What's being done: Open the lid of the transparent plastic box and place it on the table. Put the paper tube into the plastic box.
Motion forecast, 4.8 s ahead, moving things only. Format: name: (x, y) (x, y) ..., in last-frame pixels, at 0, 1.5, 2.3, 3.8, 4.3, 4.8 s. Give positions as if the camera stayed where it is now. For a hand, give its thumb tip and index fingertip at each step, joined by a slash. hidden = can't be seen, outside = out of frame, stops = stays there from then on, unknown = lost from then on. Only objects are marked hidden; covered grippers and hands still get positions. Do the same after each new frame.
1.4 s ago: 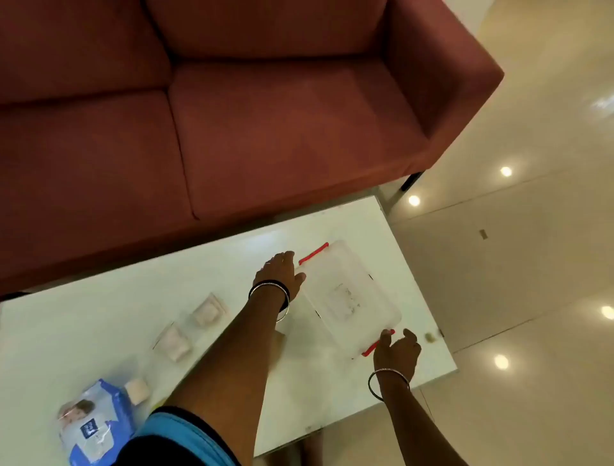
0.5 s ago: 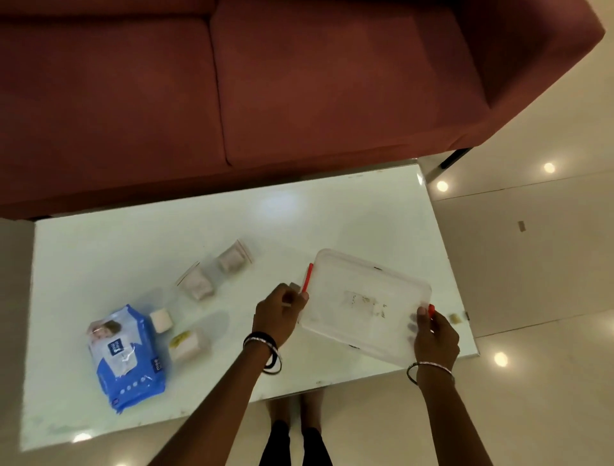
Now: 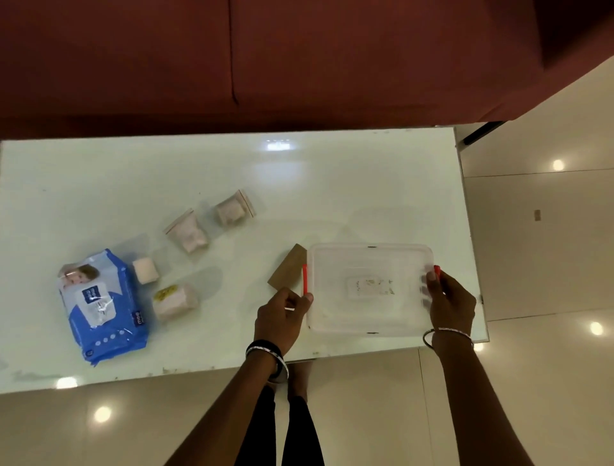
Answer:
transparent plastic box with red latches: (367, 290) (356, 279) stops
transparent plastic lid: (370, 287) (360, 277) (358, 278) (435, 252) (472, 209) (423, 204)
left hand: (309, 293)/(300, 308) (286, 280)/(290, 288) (288, 281)/(289, 285) (283, 279)/(288, 280) (281, 282)/(282, 281) (282, 285)/(289, 281)
right hand: (429, 269)/(429, 267) (429, 271)/(439, 265) (378, 268)/(391, 254) (449, 269)/(442, 239) (513, 234)/(531, 233) (445, 246)/(461, 247)

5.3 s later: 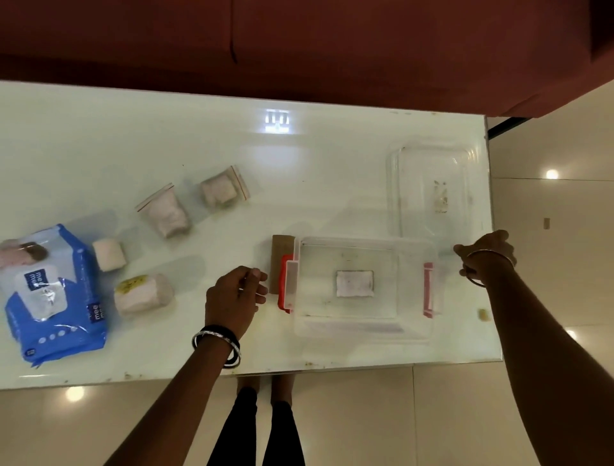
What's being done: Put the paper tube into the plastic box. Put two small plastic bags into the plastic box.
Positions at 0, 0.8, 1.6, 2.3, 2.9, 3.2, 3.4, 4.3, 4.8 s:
brown paper tube: (280, 261) (275, 267) (334, 283) (309, 272) (311, 260) stops
small zip bag with white contents: (164, 211) (164, 211) (164, 211) (164, 211) (164, 211) (161, 206) (165, 204) (300, 268) (326, 289)
small zip bag with off-white contents: (224, 189) (224, 189) (224, 189) (224, 189) (224, 189) (224, 184) (222, 184) (362, 261) (341, 257)
left hand: (253, 271)/(265, 280) (280, 263)/(276, 241) (254, 276)/(259, 261) (294, 300)/(286, 282) (154, 217)/(133, 214) (175, 207)/(133, 209) (181, 206)/(153, 211) (313, 287)/(294, 265) (339, 307)/(317, 282)
right hand: (459, 249)/(491, 247) (317, 275)/(331, 284) (323, 276)/(339, 270) (308, 267)/(321, 268) (218, 182)/(244, 179) (199, 186)/(243, 192) (198, 190)/(230, 199) (360, 268)/(367, 266) (342, 262)/(354, 264)

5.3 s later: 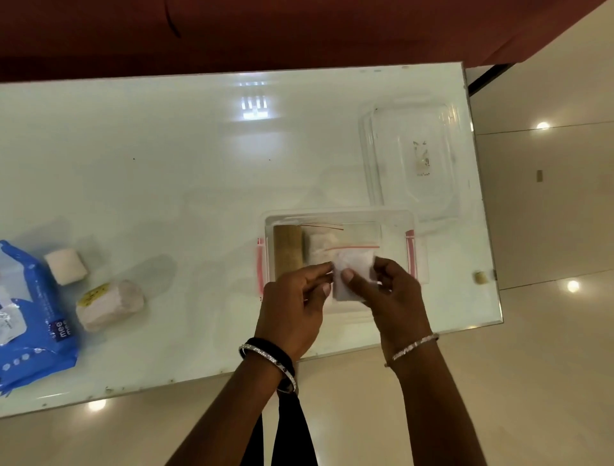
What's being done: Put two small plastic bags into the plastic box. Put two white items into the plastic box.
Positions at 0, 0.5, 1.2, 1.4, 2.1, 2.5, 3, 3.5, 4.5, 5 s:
small zip bag with white contents: (353, 273) (365, 243) stops
small white roll: (66, 266) (66, 266) (66, 266) (66, 266) (66, 266) (63, 258) (90, 265) (311, 253) (376, 276) hidden
large white roll with yellow label: (109, 305) (109, 305) (109, 305) (109, 305) (141, 310) (66, 344) (63, 329) (179, 299) (297, 291) (342, 288)
left hand: (330, 284)/(335, 261) (277, 268)/(270, 235) (206, 279)/(207, 269) (141, 300)/(133, 290) (139, 313)/(100, 314) (28, 348)/(10, 352) (21, 340)/(14, 336) (154, 308)/(154, 298) (308, 301)/(281, 278) (356, 297)/(327, 264)
right hand: (342, 273)/(357, 260) (366, 242)/(382, 232) (323, 242)/(317, 233) (226, 245)/(215, 238) (103, 258)/(99, 252) (36, 273)/(70, 241) (89, 270)/(105, 251) (306, 257)/(333, 241) (373, 275)/(386, 269) (336, 285)/(347, 261)

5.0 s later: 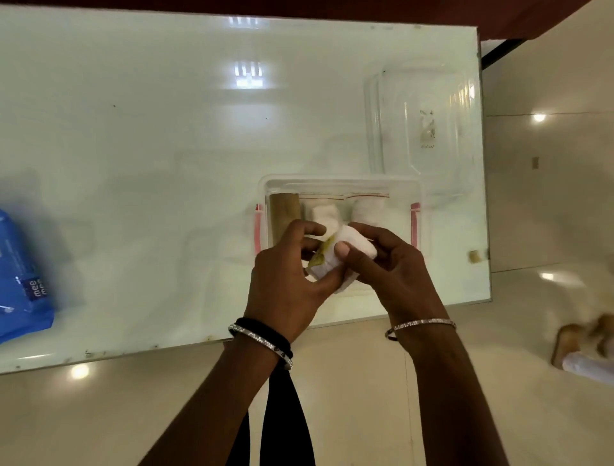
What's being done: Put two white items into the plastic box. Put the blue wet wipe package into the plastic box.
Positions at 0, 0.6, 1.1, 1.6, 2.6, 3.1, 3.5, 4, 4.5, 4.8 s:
blue wet wipe package: (17, 279) (17, 279) (17, 279) (17, 279) (10, 265) (38, 287) (133, 283) (319, 261) (340, 236) (333, 232)
left hand: (357, 263)/(326, 229) (287, 249)/(273, 231) (274, 254)/(267, 221) (146, 256)/(144, 239) outside outside (48, 275)/(58, 256) (259, 277)/(252, 261) (306, 253)/(283, 245) (290, 234)/(285, 211)
right hand: (335, 251)/(346, 229) (337, 241)/(350, 251) (351, 245)/(371, 244) (177, 240)/(176, 241) outside/(31, 253) (23, 296)/(41, 272) (127, 288)/(151, 262) (360, 291)/(367, 253) (379, 226)/(385, 221) (381, 223)/(385, 221)

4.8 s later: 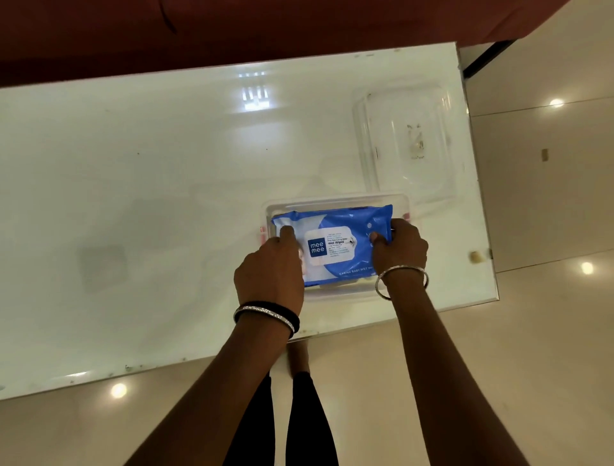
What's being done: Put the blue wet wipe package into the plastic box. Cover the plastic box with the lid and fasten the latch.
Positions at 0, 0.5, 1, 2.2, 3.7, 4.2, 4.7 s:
transparent plastic lid: (412, 142) (412, 142) (412, 142) (415, 140) (342, 245) stops
left hand: (292, 251)/(286, 231) (326, 272)/(337, 230) (354, 168)/(355, 173) (345, 52)/(358, 81) (278, 258)/(249, 215) (278, 266)/(276, 255) (277, 259)/(267, 255)
right hand: (377, 233)/(382, 231) (349, 258)/(359, 237) (440, 199)/(443, 194) (463, 193)/(482, 185) (412, 246)/(428, 224) (404, 249)/(409, 235) (405, 250)/(397, 245)

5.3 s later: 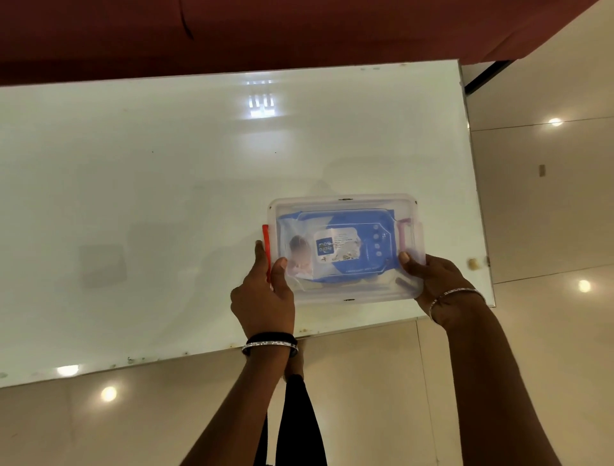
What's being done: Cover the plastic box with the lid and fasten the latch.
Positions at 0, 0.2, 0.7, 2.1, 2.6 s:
transparent plastic box with red latches: (343, 252) (343, 251) (345, 252) (213, 194) (212, 193)
transparent plastic lid: (345, 249) (345, 248) (346, 250) (209, 189) (208, 188)
blue wet wipe package: (338, 246) (338, 246) (338, 246) (212, 193) (213, 193)
left hand: (280, 255)/(261, 240) (280, 256)/(261, 241) (283, 257)/(262, 241) (131, 204)/(109, 188) (127, 206)/(107, 188)
right hand: (400, 255)/(397, 258) (398, 256)/(399, 246) (404, 255)/(425, 230) (273, 189)/(294, 169) (274, 189)/(296, 167)

